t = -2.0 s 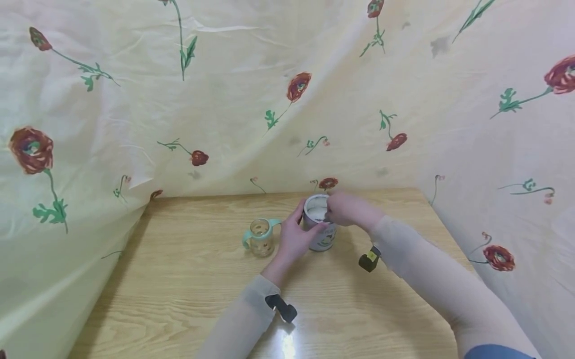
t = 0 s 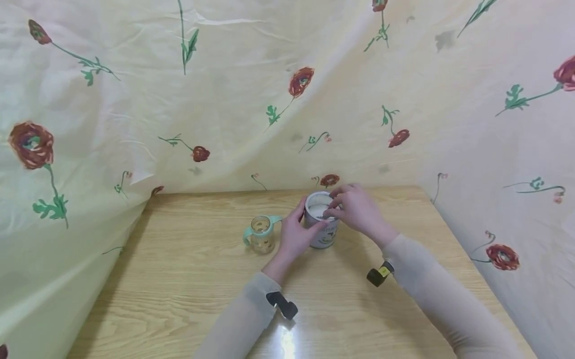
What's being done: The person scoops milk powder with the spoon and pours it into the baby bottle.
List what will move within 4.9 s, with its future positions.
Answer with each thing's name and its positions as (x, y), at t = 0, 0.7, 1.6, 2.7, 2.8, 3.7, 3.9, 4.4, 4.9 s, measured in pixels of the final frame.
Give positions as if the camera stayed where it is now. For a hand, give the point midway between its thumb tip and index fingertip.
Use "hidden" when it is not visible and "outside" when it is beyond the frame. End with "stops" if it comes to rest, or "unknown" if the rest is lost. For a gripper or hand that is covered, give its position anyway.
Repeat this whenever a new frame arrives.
right hand: (338, 213) (335, 209) (333, 214) (335, 214) (336, 215) (336, 215) (340, 209) (353, 205) (356, 210)

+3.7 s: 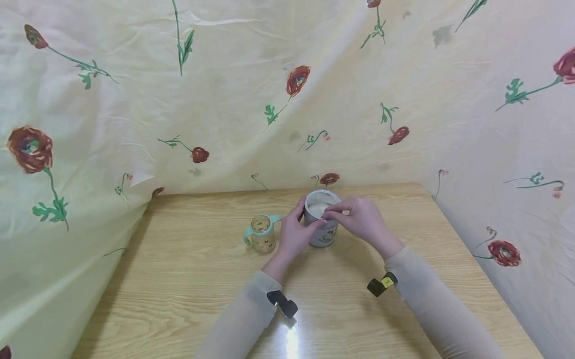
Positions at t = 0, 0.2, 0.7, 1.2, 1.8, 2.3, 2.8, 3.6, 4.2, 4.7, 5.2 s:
metal measuring spoon: (324, 215) (327, 214) (332, 210) (332, 206) (333, 206) (333, 206) (333, 206) (334, 203) (327, 205) (308, 210) (286, 212)
left hand: (326, 206) (326, 206) (327, 206) (327, 206) (327, 207) (326, 207) (321, 205) (273, 211) (262, 223) (261, 227) (262, 228)
right hand: (336, 213) (339, 208) (352, 203) (355, 208) (358, 210) (358, 210) (358, 209) (360, 210) (355, 211) (337, 216) (316, 219)

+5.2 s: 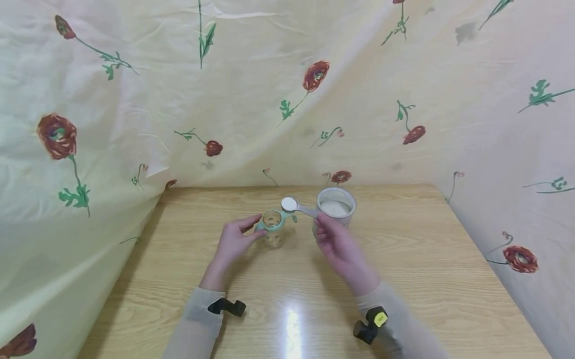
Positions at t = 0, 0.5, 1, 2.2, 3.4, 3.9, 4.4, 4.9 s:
metal measuring spoon: (299, 208) (288, 208) (287, 209) (283, 216) (280, 224) stops
right hand: (329, 217) (316, 216) (314, 216) (307, 220) (298, 233) stops

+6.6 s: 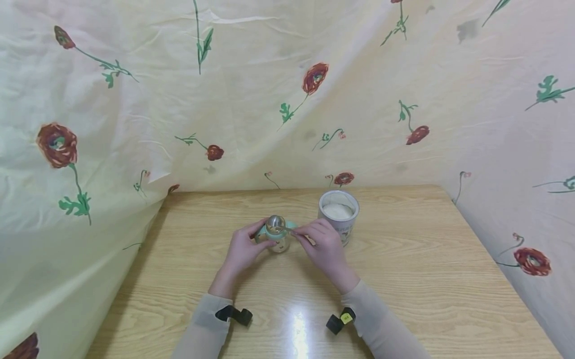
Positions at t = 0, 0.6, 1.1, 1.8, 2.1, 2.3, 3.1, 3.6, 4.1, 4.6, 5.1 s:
metal measuring spoon: (284, 228) (292, 217) (321, 208) (349, 205) (343, 207) (341, 209) (336, 215) (337, 217) (339, 215) stops
left hand: (282, 231) (278, 224) (290, 213) (342, 207) stops
right hand: (304, 234) (315, 222) (350, 214) (365, 208) (357, 211) (356, 213) (347, 214) (349, 213) (354, 211) (361, 210) (366, 208)

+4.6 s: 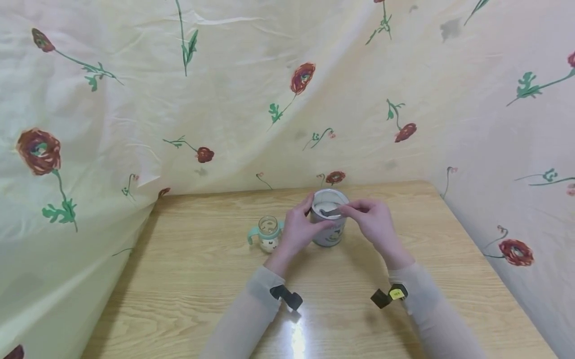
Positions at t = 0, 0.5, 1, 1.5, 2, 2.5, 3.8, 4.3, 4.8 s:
metal measuring spoon: (330, 212) (331, 209) (339, 203) (340, 204) (339, 205) (339, 206) (338, 201) (328, 200) (311, 199)
left hand: (333, 206) (333, 207) (333, 207) (334, 207) (334, 207) (334, 206) (323, 203) (283, 203) (258, 210)
right hand: (351, 208) (357, 206) (367, 206) (366, 210) (366, 210) (367, 211) (366, 208) (357, 208) (339, 208)

